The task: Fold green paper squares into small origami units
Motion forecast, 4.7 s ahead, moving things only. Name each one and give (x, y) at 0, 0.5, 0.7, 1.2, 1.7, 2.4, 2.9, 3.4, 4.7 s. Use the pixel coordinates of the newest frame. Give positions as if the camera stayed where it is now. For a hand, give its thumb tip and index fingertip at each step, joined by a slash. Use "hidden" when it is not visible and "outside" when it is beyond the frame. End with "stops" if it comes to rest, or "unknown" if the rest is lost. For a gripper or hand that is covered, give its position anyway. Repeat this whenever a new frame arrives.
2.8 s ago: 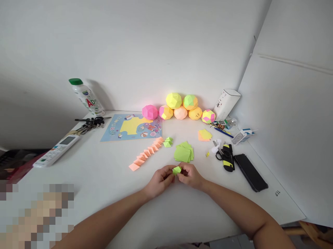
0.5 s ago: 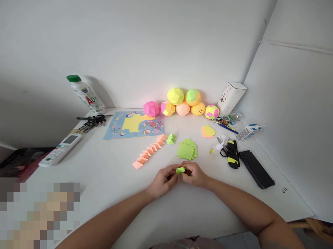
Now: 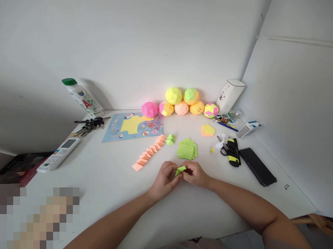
left hand: (180, 175)/(181, 172) (178, 174)/(174, 174) (177, 170)/(178, 169) (178, 171)/(179, 164) (176, 171)/(179, 165) (177, 172)/(180, 163) (179, 176)/(183, 166) (179, 173)/(178, 176) (175, 169)/(173, 181)
right hand: (183, 175)/(182, 175) (184, 171)/(181, 168) (184, 172)/(182, 171) (183, 171)/(177, 171) (181, 174)/(179, 175) (181, 171)/(183, 165) (182, 176)/(182, 176) (183, 174)/(186, 175) (183, 172)/(178, 169)

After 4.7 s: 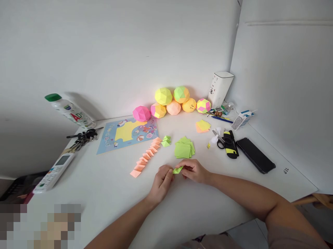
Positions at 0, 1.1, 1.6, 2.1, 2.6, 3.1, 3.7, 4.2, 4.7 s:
folded green origami unit: (177, 170) (176, 171) (176, 170) (175, 167) (175, 162) (164, 145) stops
left hand: (172, 169)/(172, 181) (171, 168)/(173, 176) (173, 169)/(176, 170) (173, 176)/(178, 168) (187, 197)/(186, 170) stops
right hand: (181, 171)/(176, 169) (181, 169)/(178, 167) (180, 168)/(179, 167) (181, 165)/(180, 164) (181, 160)/(181, 160) (169, 145)/(168, 146) (172, 145)/(169, 145) (183, 156)/(180, 151) (184, 151)/(180, 153)

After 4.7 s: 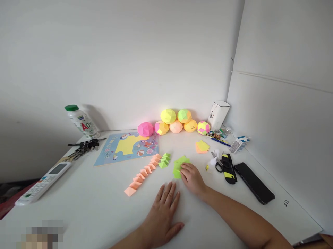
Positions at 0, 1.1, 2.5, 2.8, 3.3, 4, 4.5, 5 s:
green paper square: (178, 169) (170, 185) (169, 183) (169, 183) (171, 188) (169, 188) (173, 190) (174, 191)
left hand: (181, 225)/(183, 193) (165, 181)/(162, 193) (170, 186)/(170, 186) (169, 186)/(169, 187) (174, 190)/(169, 195) (171, 188)/(167, 194) (172, 188)/(163, 196) (172, 188)/(165, 197)
right hand: (182, 171)/(178, 172) (174, 184)/(180, 189) (173, 185)/(174, 187) (174, 184)/(173, 186) (173, 183)/(171, 175) (173, 186)/(176, 186) (172, 189)/(181, 187) (172, 188)/(181, 188)

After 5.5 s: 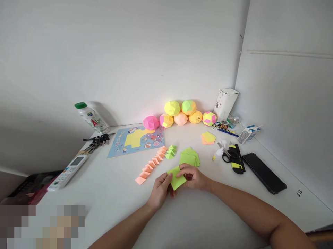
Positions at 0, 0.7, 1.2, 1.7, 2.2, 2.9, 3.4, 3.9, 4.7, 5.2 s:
left hand: (172, 173)/(173, 183) (179, 178)/(180, 179) (177, 178)/(178, 178) (178, 177)/(178, 178) (178, 178)/(178, 178) (179, 178)/(178, 178) (178, 177)/(177, 178) (178, 177)/(177, 179) (181, 178)/(178, 184) (180, 179)/(177, 186)
right hand: (180, 186)/(177, 179) (179, 175)/(180, 175) (179, 174)/(180, 175) (179, 174)/(180, 176) (179, 174)/(180, 176) (180, 173)/(180, 174) (180, 173)/(181, 176) (180, 173)/(182, 177) (181, 173)/(182, 175) (181, 184)/(184, 182)

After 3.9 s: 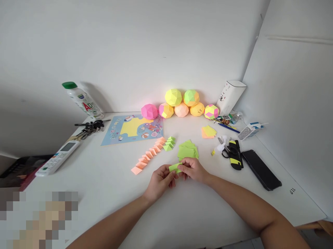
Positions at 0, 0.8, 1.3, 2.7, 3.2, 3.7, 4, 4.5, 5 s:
left hand: (176, 170)/(175, 172) (180, 171)/(176, 176) (179, 172)/(174, 178) (178, 171)/(173, 178) (170, 164)/(170, 171) (170, 164)/(171, 171) (171, 166)/(172, 171) (175, 167)/(175, 170) (174, 165)/(171, 173)
right hand: (178, 166)/(180, 169) (179, 166)/(181, 168) (179, 177)/(182, 175) (180, 171)/(183, 170) (180, 167)/(184, 170) (178, 169)/(182, 171) (177, 171)/(182, 173) (180, 170)/(177, 163) (177, 175)/(177, 174)

